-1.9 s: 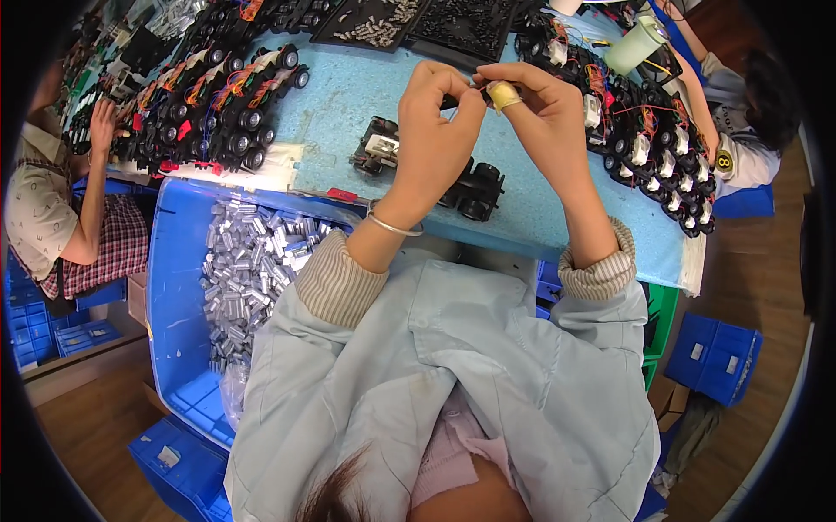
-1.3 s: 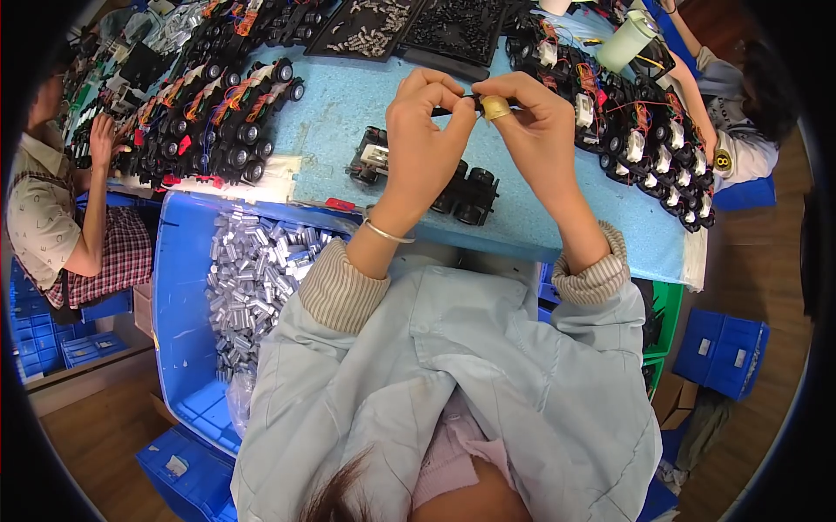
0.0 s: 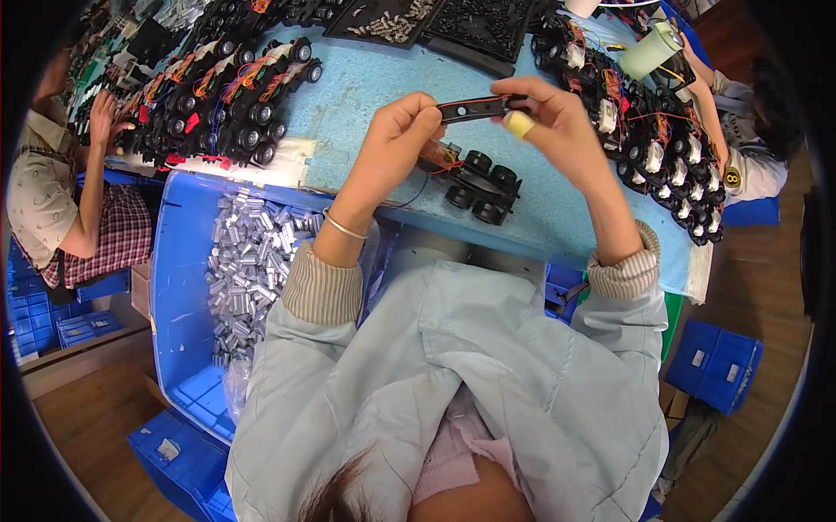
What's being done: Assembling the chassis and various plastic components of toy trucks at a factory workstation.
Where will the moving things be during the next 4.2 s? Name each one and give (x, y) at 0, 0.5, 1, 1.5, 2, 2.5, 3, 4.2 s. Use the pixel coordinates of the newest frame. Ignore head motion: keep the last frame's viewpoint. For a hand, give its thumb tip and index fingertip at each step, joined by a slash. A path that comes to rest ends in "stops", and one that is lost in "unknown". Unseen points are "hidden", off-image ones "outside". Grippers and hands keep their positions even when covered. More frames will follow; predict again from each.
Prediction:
black toy truck chassis with wires: (451, 172) (451, 172) (410, 147) (413, 130) (420, 133) (408, 136) (408, 138) (437, 134)
black plastic chassis cover plate: (475, 108) (468, 110) (486, 186) (480, 185) (474, 195) (477, 194) (476, 195) (452, 136)
left hand: (437, 110)/(442, 128) (440, 116)/(438, 106) (428, 159)/(427, 155) (442, 173)/(441, 167) (435, 180)/(435, 175) (436, 175)/(437, 166) (438, 174)/(437, 165) (425, 133)/(415, 140)
right hand: (506, 121)/(494, 87) (487, 126)/(492, 111) (500, 16)/(493, 9) (487, 23)/(484, 20) (469, 20)/(463, 17) (466, 135)/(473, 126) (465, 139)/(469, 135) (483, 145)/(465, 128)

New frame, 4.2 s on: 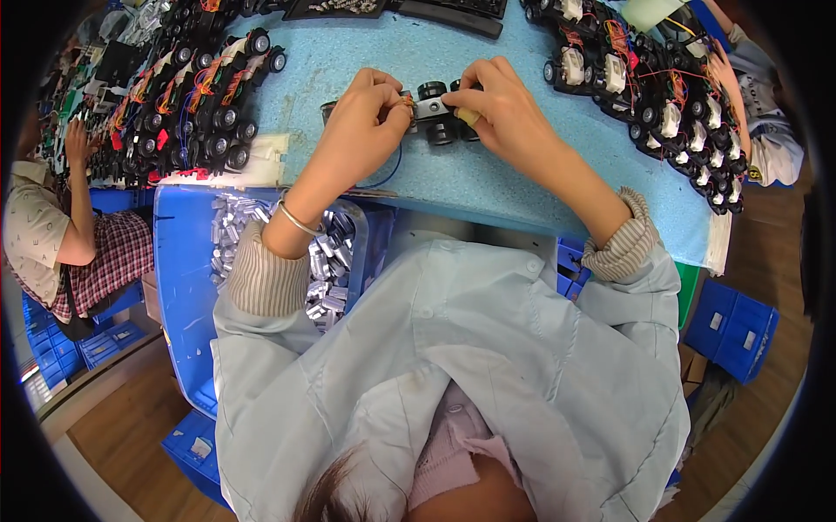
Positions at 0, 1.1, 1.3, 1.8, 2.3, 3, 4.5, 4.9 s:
black toy truck chassis with wires: (408, 115) (419, 145) (421, 143) (423, 143) (420, 142) (418, 146) (313, 112) (224, 108)
black plastic chassis cover plate: (435, 108) (464, 141) (466, 141) (466, 140) (465, 140) (464, 143) (335, 142) hidden
left hand: (403, 109)/(394, 118) (415, 168)/(431, 140) (413, 169)/(433, 137) (409, 169)/(435, 132) (407, 168)/(431, 130) (408, 169)/(430, 134) (279, 104)/(282, 58) (211, 112)/(190, 87)
right hand: (473, 115)/(449, 98) (498, 137)/(505, 129) (531, 142)/(531, 134) (529, 148)/(527, 138) (509, 161)/(508, 136) (498, 156)/(488, 129) (331, 109)/(320, 57) (221, 86)/(218, 61)

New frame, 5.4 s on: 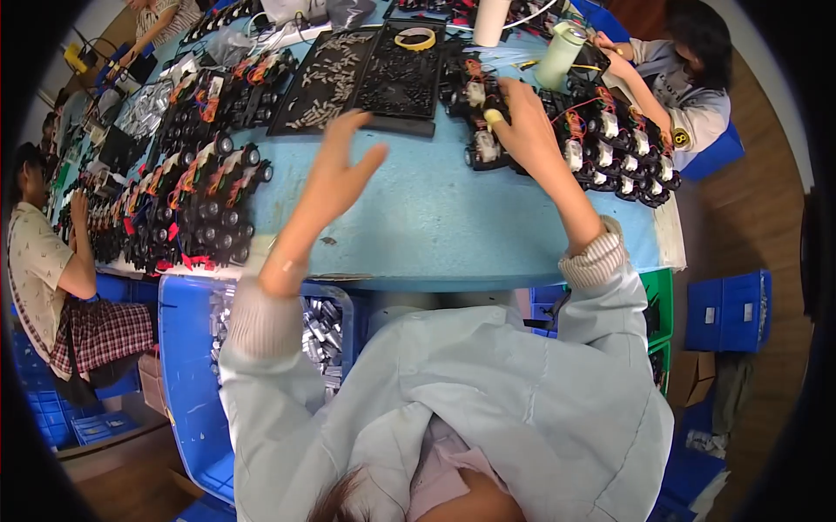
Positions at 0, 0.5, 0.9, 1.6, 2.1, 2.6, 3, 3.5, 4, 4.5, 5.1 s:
black toy truck chassis with wires: (473, 89) (469, 85) (473, 117) (424, 129) (401, 161) (461, 183) (543, 196) (464, 203) (447, 247) (373, 240) (373, 240)
black toy truck chassis with wires: hidden (539, 107) (534, 115) (526, 116) (489, 202) (487, 183) (471, 177) (471, 177) (419, 201) (394, 190) (394, 190)
black toy truck chassis with wires: (483, 137) (483, 137) (485, 152) (429, 170) (389, 221) (389, 221) (389, 221) (341, 199) (368, 178) (380, 154) (383, 156)
left hand: (379, 145)/(363, 116) (471, 78)/(464, 88) (469, 117)/(474, 121) (403, 156)/(416, 135) (372, 190)/(385, 161) (446, 208)/(459, 182) (504, 242)/(521, 208) (330, 217)/(329, 195) (388, 224)/(370, 169) (350, 196)/(391, 147) (388, 91)/(389, 88)
right hand: (484, 117)/(494, 83) (509, 131)/(520, 101) (517, 127)/(523, 99) (508, 138)/(523, 112) (487, 232)/(493, 202) (442, 224)/(461, 184) (474, 228)/(494, 194) (463, 226)/(480, 191) (437, 287)/(442, 265) (364, 299)/(351, 256) (414, 64)/(408, 62)

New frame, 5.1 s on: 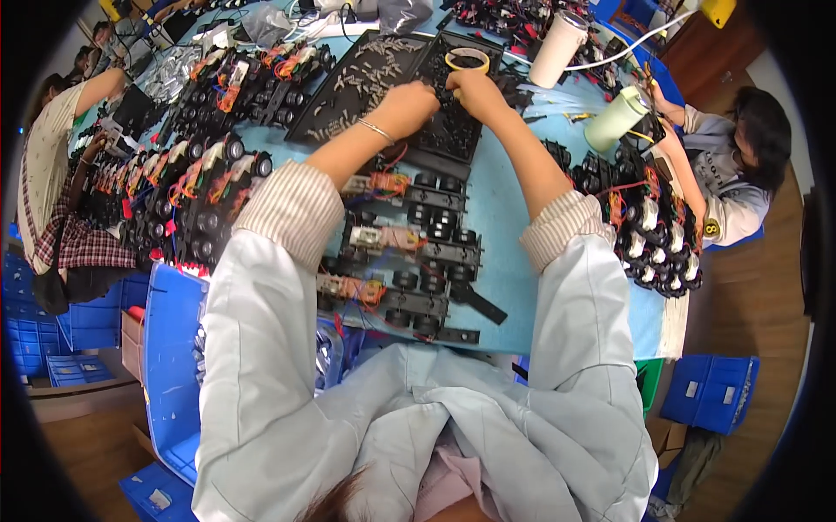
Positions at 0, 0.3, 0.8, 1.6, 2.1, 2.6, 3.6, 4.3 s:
left hand: (420, 116)/(423, 113) (426, 118)/(427, 116) (440, 116)/(439, 113) (418, 193)/(415, 192) (411, 195)/(421, 191) (384, 294)/(392, 266) (395, 313)/(392, 273) (392, 310)/(386, 266)
right hand: (454, 90)/(448, 86) (451, 93)/(449, 92) (453, 98)/(450, 97) (439, 110)/(436, 107) (449, 240)/(440, 232) (456, 232)/(450, 232) (434, 73)/(428, 70) (419, 61)/(414, 59)

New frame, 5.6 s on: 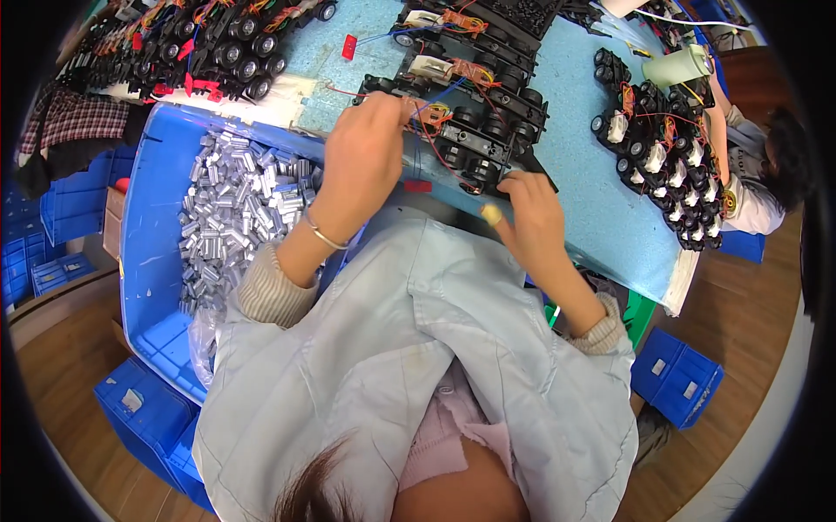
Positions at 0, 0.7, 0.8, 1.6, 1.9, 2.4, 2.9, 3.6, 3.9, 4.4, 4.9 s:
black plastic chassis cover plate: (499, 191) (509, 47) (513, 43) (550, 155) (477, 66) (510, 68) (503, 71) (504, 73) (508, 72) (516, 71) (516, 79)
left hand: (397, 126)/(396, 113) (471, 72)/(480, 83) (466, 51)/(476, 63) (412, 47)/(410, 56) (452, 67)/(451, 76) (496, 72)/(486, 75) (490, 73)/(477, 81) (494, 76)/(478, 83) (501, 77)/(483, 83) (502, 91)/(493, 91) (500, 86)/(492, 87)
right hand: (499, 203)/(500, 189) (500, 75)/(496, 46) (509, 63)/(506, 39) (472, 71)/(474, 68) (493, 69)/(491, 45) (527, 70)/(515, 53) (518, 72)/(510, 53) (519, 76)/(514, 61) (520, 76)/(514, 62) (534, 86)/(520, 59) (525, 95)/(521, 62)

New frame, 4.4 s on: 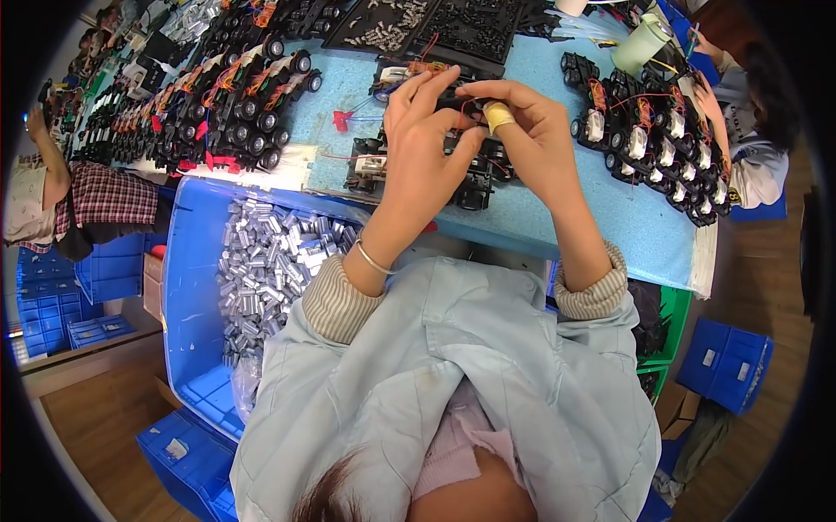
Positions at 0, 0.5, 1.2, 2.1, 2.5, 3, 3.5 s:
black plastic chassis cover plate: (464, 104) (465, 111) (455, 127) (501, 191) (481, 234) (464, 237) (460, 243)
left hand: (461, 125)/(453, 127) (458, 121)/(451, 124) (417, 129)/(424, 146) (451, 175)/(450, 164) (441, 217)/(445, 210) (431, 214)/(431, 207) (431, 217)/(431, 211)
right hand: (486, 112)/(466, 92) (481, 122)/(468, 95) (486, 137)/(470, 112) (569, 37)/(561, 30) (561, 47)/(558, 42) (486, 157)/(488, 158) (474, 187)/(488, 189)

